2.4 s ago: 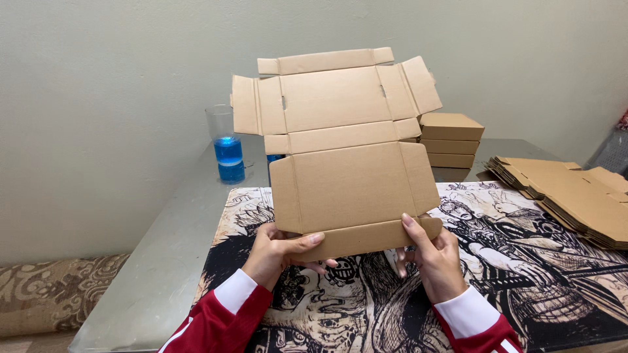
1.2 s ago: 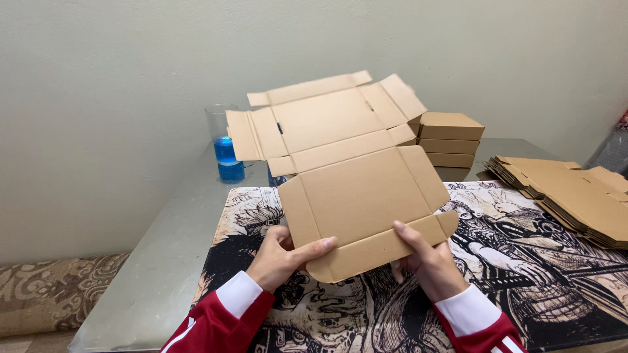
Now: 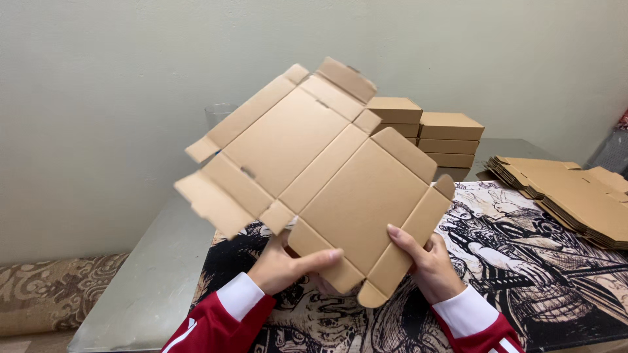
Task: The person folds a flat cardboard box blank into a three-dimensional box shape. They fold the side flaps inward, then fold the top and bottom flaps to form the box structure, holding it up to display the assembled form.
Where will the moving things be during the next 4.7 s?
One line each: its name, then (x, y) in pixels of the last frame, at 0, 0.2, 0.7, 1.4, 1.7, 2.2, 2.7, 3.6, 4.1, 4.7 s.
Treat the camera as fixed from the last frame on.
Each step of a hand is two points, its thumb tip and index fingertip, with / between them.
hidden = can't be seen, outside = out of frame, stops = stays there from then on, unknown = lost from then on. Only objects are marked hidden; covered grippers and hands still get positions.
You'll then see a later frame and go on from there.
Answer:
flat brown cardboard box blank: (322, 170) (316, 176) (303, 172) (282, 176) (278, 180) (279, 186) (340, 161) (369, 176) (372, 172) (377, 172)
left hand: (338, 256)/(330, 225) (345, 268)/(341, 249) (347, 274)/(339, 283) (346, 267)/(342, 259) (345, 262)/(347, 259) (337, 244)/(343, 239) (298, 208)/(314, 210) (302, 221)/(306, 220) (309, 223)/(311, 220) (310, 221)/(311, 217)
right hand: (393, 230)/(392, 218) (392, 230)/(385, 222) (379, 244)/(370, 231) (373, 245)/(368, 252) (379, 235)/(378, 252) (371, 239)/(370, 247) (430, 208)/(427, 208) (460, 207)/(458, 220) (442, 207)/(461, 220) (428, 210)/(442, 215)

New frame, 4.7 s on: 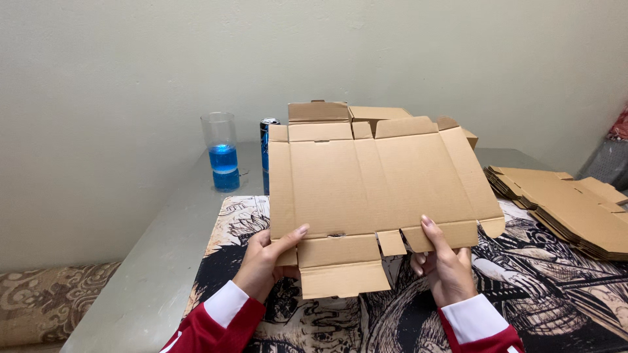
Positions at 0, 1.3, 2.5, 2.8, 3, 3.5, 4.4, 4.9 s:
flat brown cardboard box blank: (373, 182) (384, 190) (368, 163) (362, 163) (369, 162) (369, 166) (361, 162) (359, 160)
left hand: (305, 232)/(306, 227) (325, 259)/(322, 235) (325, 250)/(320, 227) (333, 263)/(327, 232) (331, 259)/(327, 233) (333, 264)/(329, 236) (339, 277)/(336, 248) (327, 257)/(317, 229)
right hand: (423, 221)/(437, 226) (380, 250)/(381, 245) (374, 247)/(370, 259) (383, 240)/(373, 253) (368, 254)/(371, 273) (366, 261)/(363, 259) (367, 263)/(376, 256) (367, 263)/(370, 259)

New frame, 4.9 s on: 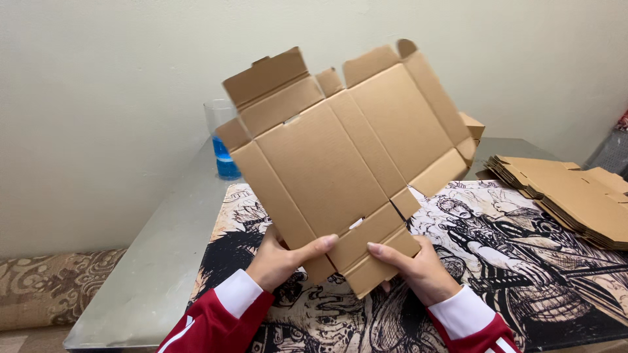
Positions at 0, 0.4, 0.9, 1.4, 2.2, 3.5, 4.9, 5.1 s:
flat brown cardboard box blank: (364, 145) (333, 140) (341, 129) (335, 128) (348, 123) (365, 146) (331, 191) (332, 191)
left hand: (331, 241)/(321, 214) (340, 257)/(338, 260) (331, 236)/(323, 225) (327, 231)/(326, 232) (328, 229)/(336, 239) (278, 207)/(306, 192) (290, 206)/(287, 199) (292, 209)/(290, 200)
right hand: (370, 248)/(373, 245) (378, 238)/(376, 228) (370, 240)/(379, 259) (404, 217)/(405, 232) (383, 234)/(382, 239) (415, 215)/(414, 221) (402, 234)/(402, 223) (406, 236)/(403, 230)

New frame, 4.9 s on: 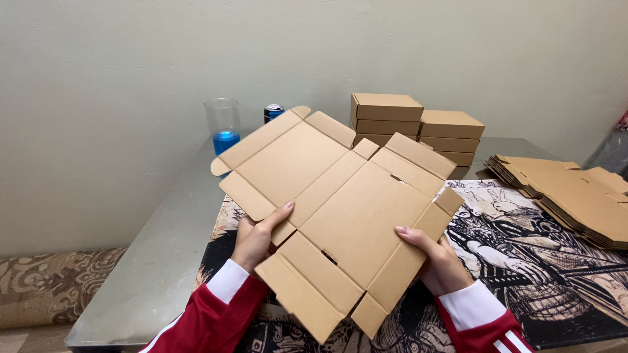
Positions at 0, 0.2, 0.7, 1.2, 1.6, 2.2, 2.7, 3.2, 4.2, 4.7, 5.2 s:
flat brown cardboard box blank: (332, 189) (333, 189) (330, 194) (325, 184) (321, 187) (329, 179) (342, 173) (338, 175) stops
left hand: (291, 205)/(288, 197) (293, 207)/(291, 199) (289, 206)/(286, 204) (285, 199)/(282, 195) (236, 168)/(232, 168) (228, 165)/(223, 174) (132, 80)/(110, 43) unknown
right hand: (402, 232)/(402, 222) (406, 234)/(403, 229) (404, 230)/(404, 217) (390, 242)/(388, 231) (389, 249)/(387, 230) (403, 220)/(396, 224) (409, 216)/(403, 213) stops

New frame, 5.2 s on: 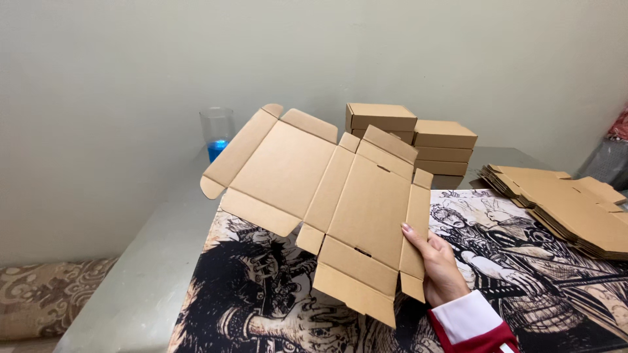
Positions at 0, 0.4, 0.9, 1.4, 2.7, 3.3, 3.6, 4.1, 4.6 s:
flat brown cardboard box blank: (333, 189) (383, 167) (382, 172) (337, 187) (322, 198) (320, 214) (316, 210) (342, 187) (392, 155)
left hand: (87, 32)/(88, 33) (231, 158)/(238, 155) (281, 215)/(287, 214) (274, 207)/(279, 196) (287, 223)/(284, 211) (223, 202)/(222, 219) (218, 202)/(217, 221) (264, 204)/(278, 208) (320, 244)/(329, 223)
right hand: (405, 228)/(397, 226) (432, 226)/(432, 224) (434, 227)/(432, 227) (408, 233)/(405, 230) (379, 258)/(376, 249) (396, 262)/(389, 253) (392, 243)/(384, 240) (419, 226)/(415, 226) (411, 234)/(410, 228)

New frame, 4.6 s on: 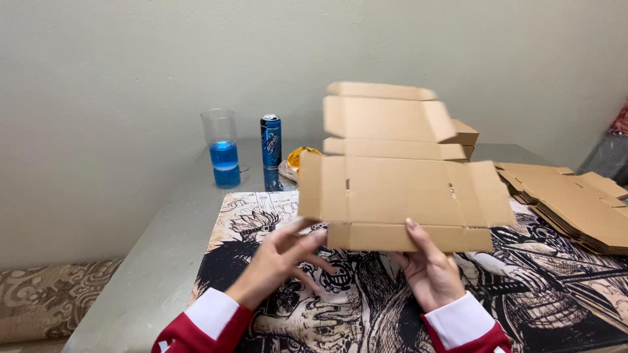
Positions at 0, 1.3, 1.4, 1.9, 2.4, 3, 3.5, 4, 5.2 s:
flat brown cardboard box blank: (391, 151) (347, 151) (350, 151) (353, 144) (343, 137) (329, 136) (344, 137) (349, 138) (354, 137)
left hand: (321, 239)/(329, 219) (321, 241)/(318, 228) (313, 233)/(312, 226) (316, 243)/(315, 239) (302, 232)/(307, 229) (296, 227)/(297, 221) (304, 230)/(294, 226) (306, 231)/(281, 224) (315, 236)/(307, 229)
right hand: (412, 229)/(410, 223) (407, 227)/(412, 221) (403, 230)/(407, 223) (403, 234)/(402, 228) (410, 223)/(405, 220) (422, 222)/(402, 218) (406, 229)/(395, 224) (402, 233)/(396, 230) (411, 222)/(401, 215)

